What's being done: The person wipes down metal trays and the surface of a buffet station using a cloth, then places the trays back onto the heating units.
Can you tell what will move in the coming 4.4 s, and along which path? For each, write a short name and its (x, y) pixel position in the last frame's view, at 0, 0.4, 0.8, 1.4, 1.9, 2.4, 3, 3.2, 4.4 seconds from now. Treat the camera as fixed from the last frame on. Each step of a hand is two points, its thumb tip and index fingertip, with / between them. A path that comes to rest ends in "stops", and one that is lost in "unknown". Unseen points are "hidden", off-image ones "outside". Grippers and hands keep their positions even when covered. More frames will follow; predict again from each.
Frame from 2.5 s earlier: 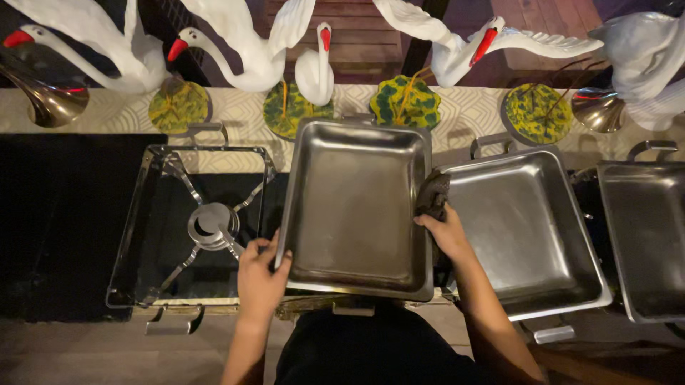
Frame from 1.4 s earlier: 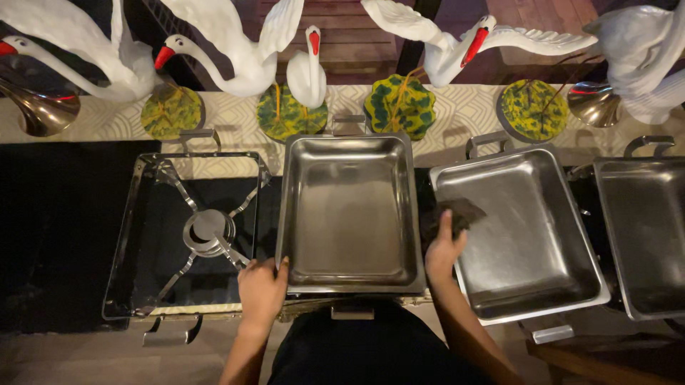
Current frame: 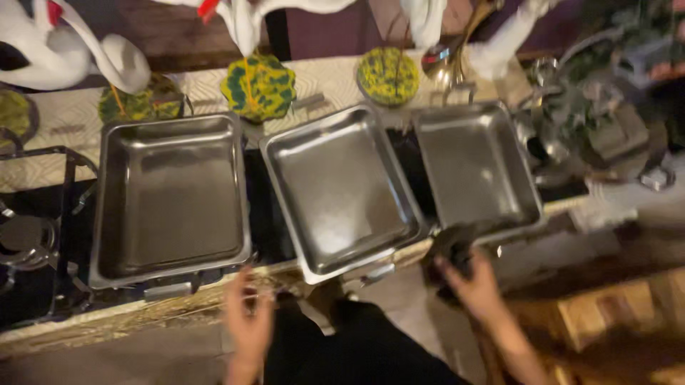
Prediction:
rectangular steel tray: (342, 192) (340, 178) (338, 181) (324, 178) (314, 170) (244, 202) stops
rectangular steel tray: (476, 173) (476, 173) (476, 173) (476, 173) (476, 173) (476, 173) (423, 157) (420, 153) (397, 149)
dark brown cloth: (452, 257) (387, 255) (386, 254) (364, 257) (373, 244) (386, 268) (374, 268) (367, 266) (354, 265)
left hand: (267, 292)/(248, 270) (298, 261)/(284, 251) (304, 261)/(296, 252) (280, 249)/(275, 239) (270, 255)/(250, 251) (381, 269)/(381, 258) (370, 237)/(351, 227) (363, 237)/(344, 228) (344, 226)/(328, 221)
right hand: (441, 261)/(448, 249) (382, 268)/(384, 264) (383, 267)/(383, 264) (360, 270)/(359, 268) (368, 260)/(368, 245) (407, 301)/(393, 281) (471, 212)/(458, 210) (460, 214)/(458, 210) (440, 204)/(441, 195)

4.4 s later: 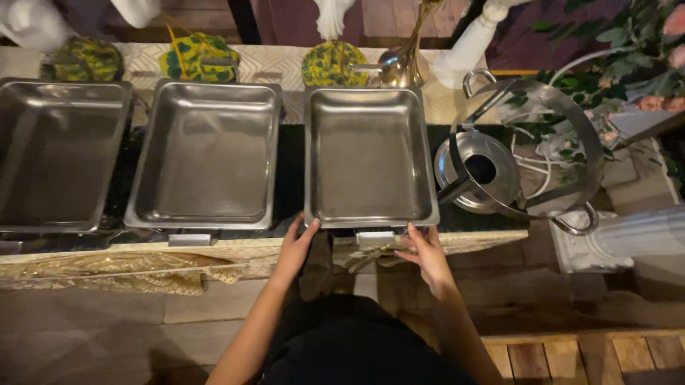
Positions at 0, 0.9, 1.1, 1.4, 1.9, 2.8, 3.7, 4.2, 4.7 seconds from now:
rectangular steel tray: (369, 157) (250, 303) stops
dark brown cloth: (316, 265) (215, 343) outside outside outside outside outside outside outside
left hand: (315, 224)/(304, 216) (211, 322)/(215, 322) outside outside outside outside outside outside outside
right hand: (412, 225)/(418, 218) (262, 340)/(266, 319) outside/(138, 381) outside outside outside outside outside outside

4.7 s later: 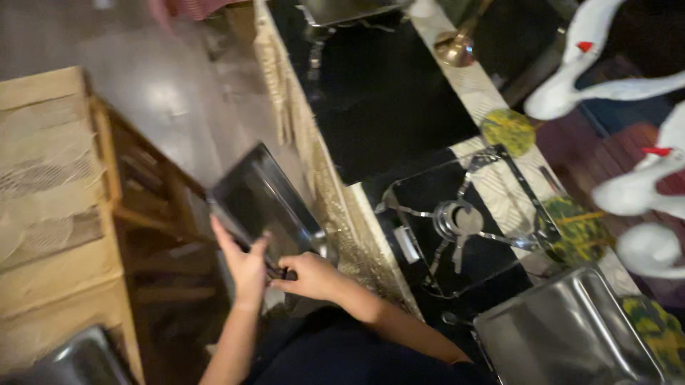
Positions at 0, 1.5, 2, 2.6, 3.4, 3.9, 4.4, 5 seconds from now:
rectangular steel tray: (268, 219) (366, 128) (400, 60) (372, 110) (428, 249) (442, 226) (409, 269) (398, 291)
dark brown cloth: (283, 274) (367, 140) (369, 187) (479, 185) (375, 257) outside (506, 327) outside
left hand: (265, 234)/(214, 212) (347, 126)/(368, 128) (352, 76)/(363, 76) (356, 125)/(371, 121) (403, 211)/(421, 233) (437, 218)/(451, 235) (434, 269)/(440, 273) (444, 294)/(449, 305)
right hand: (276, 284)/(285, 275) (333, 164)/(364, 137) (349, 201)/(370, 212) (436, 191)/(476, 178) (340, 256)/(367, 254) (446, 360)/outside (490, 322)/(546, 336) outside

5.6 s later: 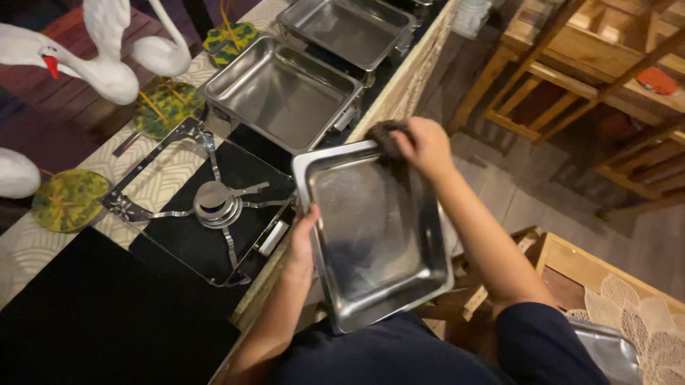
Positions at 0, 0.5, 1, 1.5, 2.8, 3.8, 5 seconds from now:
rectangular steel tray: (372, 235) (377, 223) (344, 200) (376, 161) (384, 151) (433, 195) (414, 116)
dark brown cloth: (390, 139) (421, 163) (403, 237) (376, 261) (392, 267) (603, 133) (481, 102)
left hand: (314, 209)/(323, 196) (331, 220)/(331, 199) (297, 217)/(300, 214) (322, 182)/(318, 166) (273, 140)/(304, 127) (307, 193)/(333, 202) (356, 160)/(351, 169)
right hand: (393, 136)/(403, 131) (404, 177)/(422, 157) (406, 260)/(414, 239) (393, 259)/(393, 257) (415, 278)/(409, 261) (607, 187)/(612, 152) (474, 127)/(482, 99)

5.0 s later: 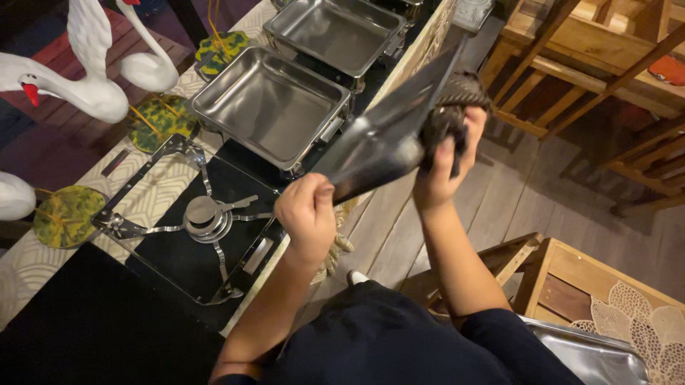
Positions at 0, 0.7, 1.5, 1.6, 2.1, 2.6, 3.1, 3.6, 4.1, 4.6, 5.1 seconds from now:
rectangular steel tray: (385, 134) (331, 82) (352, 102) (362, 104) (439, 131) (411, 193) (401, 204) (402, 204) (382, 175) (302, 138) (354, 212)
dark brown cloth: (454, 115) (387, 154) (456, 126) (466, 133) (508, 170) (506, 174) (477, 149) (419, 181) (395, 185) (414, 188) (508, 264)
left hand: (329, 182)/(326, 189) (276, 186)/(300, 175) (273, 192)/(289, 167) (279, 194)/(297, 170) (264, 187)/(303, 186) (313, 200)/(327, 210) (321, 203)/(335, 221) (328, 208)/(340, 221) (323, 206)/(339, 210) (191, 213)/(214, 178) (235, 233)/(272, 205)
right hand: (446, 142)/(456, 112) (380, 179)/(398, 147) (478, 114)/(459, 91) (484, 120)/(459, 98) (522, 145)/(503, 126) (523, 157)/(514, 141) (484, 152)/(497, 142) (424, 194)/(431, 175) (388, 220)/(393, 195) (405, 196)/(416, 177) (447, 268)/(440, 256)

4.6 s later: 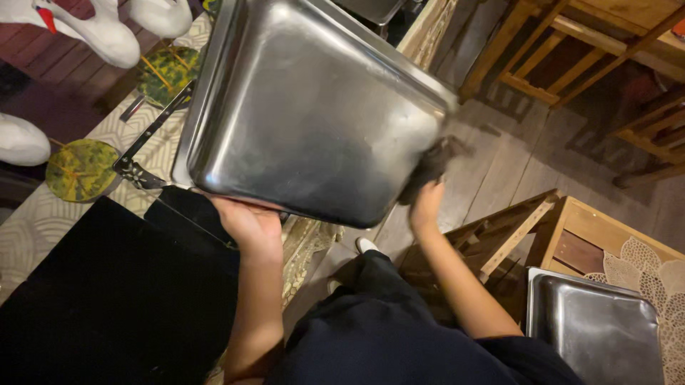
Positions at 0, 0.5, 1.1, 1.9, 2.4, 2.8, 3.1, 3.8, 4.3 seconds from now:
rectangular steel tray: (316, 112) (369, 191) (340, 166) (309, 199) (265, 107) (279, 110) (277, 111) (268, 119) (263, 110)
dark brown cloth: (430, 168) (529, 248) (399, 244) (398, 154) (398, 126) (386, 130) (383, 131) (404, 118) (391, 64)
left hand: (201, 188)/(224, 152) (246, 210)/(284, 182) (225, 211)/(244, 188) (226, 273)/(226, 251) (258, 180)/(225, 169) (261, 179)/(224, 168) (259, 173)/(223, 162) (254, 189)/(221, 167) (270, 165)/(220, 173)
right hand: (420, 176)/(432, 157) (464, 251)/(456, 239) (440, 263)/(411, 259) (416, 163)/(408, 167) (363, 108)/(347, 89) (361, 105)/(346, 70) (356, 109)/(341, 71) (370, 109)/(370, 108) (397, 7)/(368, 36)

